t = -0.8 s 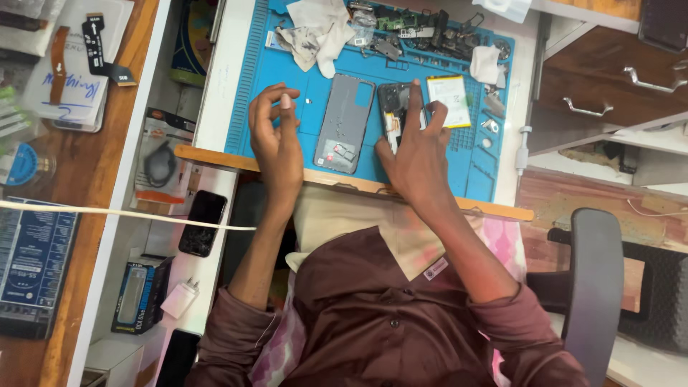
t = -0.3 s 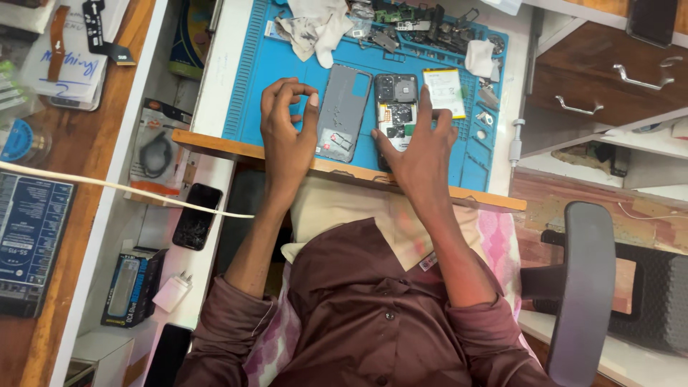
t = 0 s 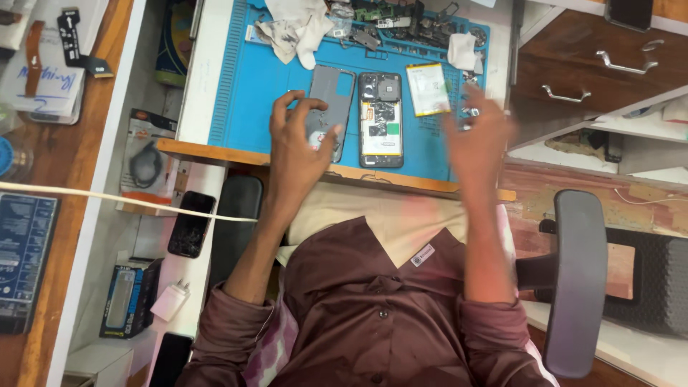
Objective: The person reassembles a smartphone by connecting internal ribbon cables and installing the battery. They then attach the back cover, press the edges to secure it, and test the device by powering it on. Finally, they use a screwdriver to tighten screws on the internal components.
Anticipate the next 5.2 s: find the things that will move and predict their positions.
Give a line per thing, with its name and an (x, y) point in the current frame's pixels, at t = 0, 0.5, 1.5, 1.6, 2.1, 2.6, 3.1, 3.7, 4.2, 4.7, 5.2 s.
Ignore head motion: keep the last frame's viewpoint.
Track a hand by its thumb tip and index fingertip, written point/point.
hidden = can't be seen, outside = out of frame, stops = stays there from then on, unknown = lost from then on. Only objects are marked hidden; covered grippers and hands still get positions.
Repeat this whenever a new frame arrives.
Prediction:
silver precision screwdriver: (501, 137) (500, 139) (362, 98) (359, 99) (351, 94) (363, 93) (371, 95) (422, 87) (371, 99) stops
left hand: (338, 130)/(322, 106) (344, 160)/(321, 109) (311, 138)/(315, 109) (312, 136)/(315, 109) (316, 128)/(317, 106) (343, 119)/(330, 101) (337, 113)/(334, 113) (327, 105)/(328, 106) (331, 110)/(331, 110) stops
right hand: (441, 112)/(467, 87) (492, 137)/(508, 132) (358, 107)/(384, 57) (353, 107)/(376, 58) (349, 102)/(369, 59) (361, 98)/(386, 68) (367, 98)/(394, 68) (414, 88)/(459, 63) (364, 102)/(404, 58) (369, 100)/(411, 58) (364, 103)/(404, 59)

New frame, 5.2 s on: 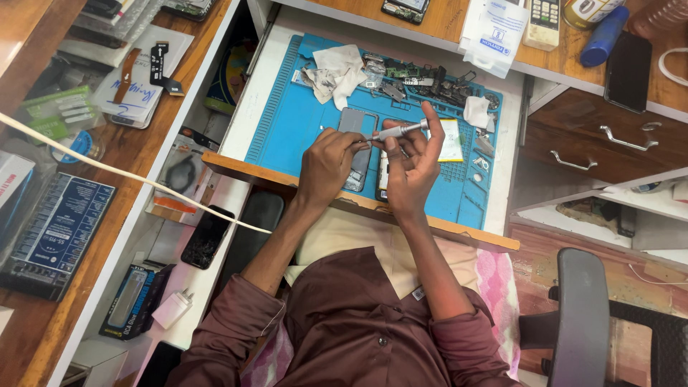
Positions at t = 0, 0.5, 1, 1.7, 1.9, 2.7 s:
silver precision screwdriver: (397, 131) (462, 135) (449, 135) (447, 135) (447, 133) (421, 129)
left hand: (360, 145)/(359, 141) (368, 151)/(367, 151) (395, 165)/(408, 150) (397, 168)/(405, 156) (390, 166)/(406, 154) (392, 166)/(407, 147)
right hand: (389, 138)/(428, 105) (459, 135)/(488, 117) (447, 134)/(475, 119) (445, 136)/(474, 114) (442, 136)/(474, 112) (429, 134)/(427, 100)

